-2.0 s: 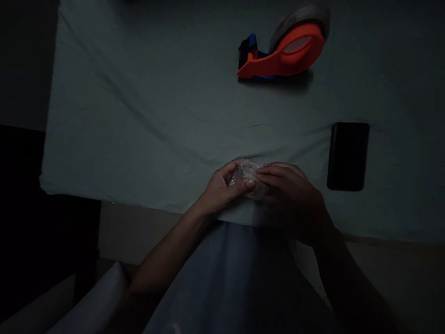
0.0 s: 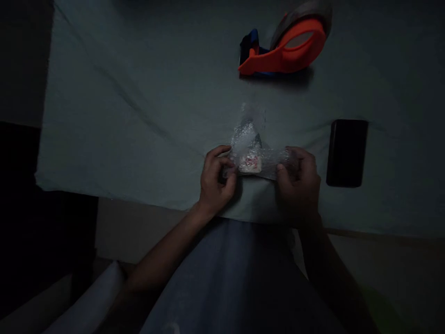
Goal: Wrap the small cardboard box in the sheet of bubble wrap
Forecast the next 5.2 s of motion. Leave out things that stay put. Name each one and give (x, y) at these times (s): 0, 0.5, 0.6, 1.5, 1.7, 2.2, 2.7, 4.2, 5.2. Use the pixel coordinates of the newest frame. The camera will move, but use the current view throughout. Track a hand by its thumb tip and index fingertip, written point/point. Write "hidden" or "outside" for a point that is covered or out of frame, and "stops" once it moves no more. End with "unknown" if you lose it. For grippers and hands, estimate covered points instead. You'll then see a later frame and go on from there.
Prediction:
small cardboard box with red logo: (250, 163) (252, 164) (251, 163) (251, 162) (251, 162) (251, 162) (272, 160) (250, 167) (253, 166)
sheet of clear bubble wrap: (252, 150) (252, 142) (252, 141) (250, 141) (249, 152) (252, 154) (252, 149) (253, 148) (252, 141)
left hand: (233, 169)/(234, 167) (244, 153)/(248, 148) (246, 149)/(247, 144) (224, 143)/(226, 156) (223, 181)/(221, 189) (241, 205)/(250, 197) (254, 211)/(265, 200) (257, 208)/(264, 200) (246, 173)/(246, 171)
right hand: (278, 167)/(285, 149) (261, 165)/(256, 150) (256, 155)/(254, 142) (290, 161)/(286, 173) (281, 190)/(283, 197) (274, 198)/(268, 198) (272, 172)/(280, 149) (257, 176)/(249, 154) (275, 178)/(272, 178)

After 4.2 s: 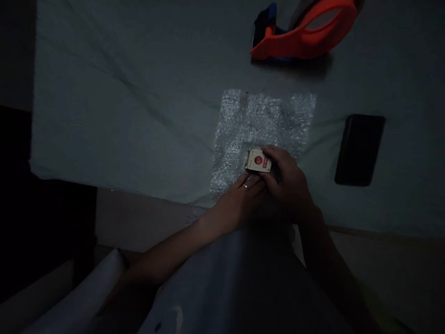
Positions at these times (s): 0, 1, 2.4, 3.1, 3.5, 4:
sheet of clear bubble wrap: (261, 141) (263, 134) (262, 133) (263, 134) (259, 135) (269, 136)
left hand: (262, 203)/(269, 195) (255, 167)/(254, 166) (223, 158)/(217, 161) (227, 156)/(219, 164) (224, 160)/(217, 146) (241, 156)/(240, 149)
right hand: (264, 171)/(258, 148) (285, 174)/(281, 174) (258, 170)/(259, 149) (264, 171)/(258, 167) (256, 181)/(252, 168) (257, 176)/(248, 164)

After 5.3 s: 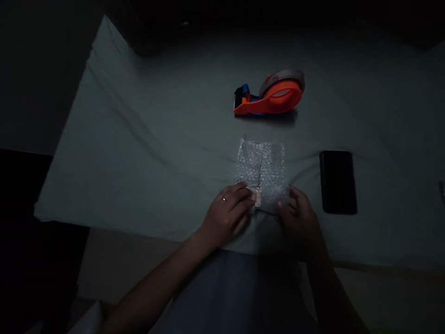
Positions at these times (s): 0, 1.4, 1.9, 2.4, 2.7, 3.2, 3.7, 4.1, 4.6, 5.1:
small cardboard box with red logo: (254, 197) hidden (253, 200) (252, 192) (253, 193) (250, 180) (251, 186) (254, 193) (244, 217) (240, 210)
sheet of clear bubble wrap: (262, 175) (250, 172) (250, 175) (249, 171) (249, 169) (248, 164) (252, 171) (253, 190) (243, 216) (240, 209)
left hand: (246, 210)/(258, 202) (249, 210)/(251, 204) (248, 212)/(252, 209) (252, 209)/(255, 206) (253, 203)/(252, 200) (237, 157)/(237, 160) (250, 157)/(246, 156) (261, 212)/(261, 183) (250, 223)/(253, 207) (250, 235)/(252, 206)
right hand: (277, 201)/(285, 186) (256, 216)/(250, 191) (276, 207)/(272, 194) (256, 199)/(249, 180) (259, 203)/(251, 185) (255, 187)/(250, 168) (258, 190)/(251, 172) (258, 209)/(263, 186) (251, 211)/(249, 216) (244, 232)/(239, 227)

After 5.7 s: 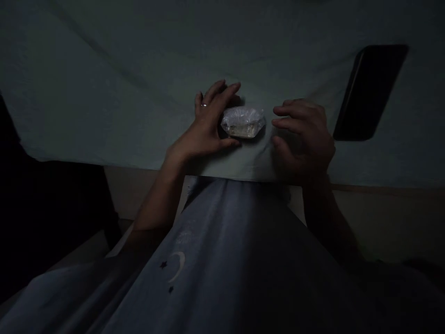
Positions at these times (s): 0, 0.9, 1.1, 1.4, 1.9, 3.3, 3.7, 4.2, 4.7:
small cardboard box with red logo: (244, 129) (246, 128) (247, 129) (242, 128) (238, 122) (246, 122) (314, 129) (299, 108) (249, 115)
sheet of clear bubble wrap: (244, 122) (248, 121) (251, 117) (243, 94) (251, 96) (247, 110) (248, 106) (243, 108) (250, 103)
left hand: (239, 142)/(242, 87) (245, 144)/(237, 103) (245, 135)/(239, 112) (251, 141)/(239, 117) (217, 120)/(211, 88) (248, 176)/(261, 162) (250, 170)/(263, 157) (251, 170)/(265, 156) (245, 170)/(263, 156)
right hand: (273, 138)/(268, 128) (294, 79)/(295, 69) (257, 125)/(260, 118) (249, 136)/(255, 127) (277, 123)/(285, 103) (251, 134)/(245, 116) (306, 145)/(321, 121) (290, 131)/(306, 96) (255, 130)/(249, 101)

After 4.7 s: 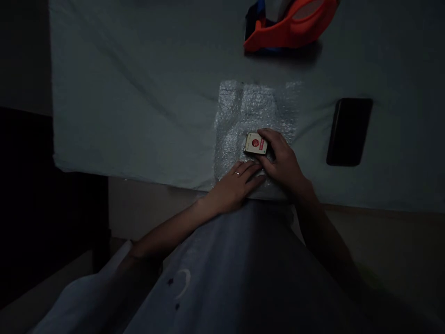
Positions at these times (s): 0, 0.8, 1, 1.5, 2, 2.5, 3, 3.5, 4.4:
sheet of clear bubble wrap: (255, 134) (260, 120) (258, 119) (256, 118) (254, 124) (263, 118) (265, 120) (271, 121) (256, 117)
left hand: (250, 189)/(267, 176) (252, 139)/(252, 139) (251, 136)/(252, 134) (221, 139)/(213, 144) (232, 140)/(224, 142) (254, 123)/(256, 140) (257, 152)/(257, 150) (259, 152)/(262, 148) (263, 153)/(263, 150)
right hand: (259, 155)/(255, 133) (283, 143)/(287, 125) (271, 149)/(267, 137) (249, 160)/(239, 144) (250, 161)/(241, 143) (254, 164)/(254, 136) (269, 160)/(269, 143) (274, 145)/(296, 126) (269, 143)/(275, 123)

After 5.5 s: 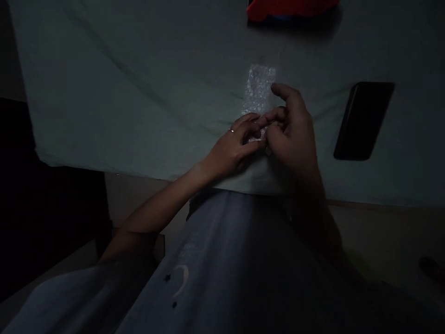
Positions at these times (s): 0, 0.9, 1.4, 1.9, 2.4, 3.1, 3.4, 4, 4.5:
small cardboard box with red logo: hidden hidden (267, 114) (260, 115) (267, 132) (255, 154) (248, 147) (249, 137) (255, 143)
sheet of clear bubble wrap: (259, 102) (261, 100) (264, 93) (260, 95) (263, 123) (254, 153) (249, 146) (249, 132) (255, 143)
left hand: (260, 148)/(265, 149) (261, 148)/(261, 149) (274, 105)/(267, 104) (252, 85)/(242, 79) (265, 125)/(269, 113) (262, 162)/(267, 141) (256, 162)/(262, 137) (243, 152)/(246, 100) (256, 158)/(256, 130)
right hand: (269, 119)/(269, 84) (265, 132)/(258, 108) (264, 132)/(269, 101) (262, 127)/(259, 101) (270, 148)/(270, 122) (271, 150)/(263, 154) (258, 172)/(254, 162) (299, 154)/(297, 141) (282, 148)/(274, 136)

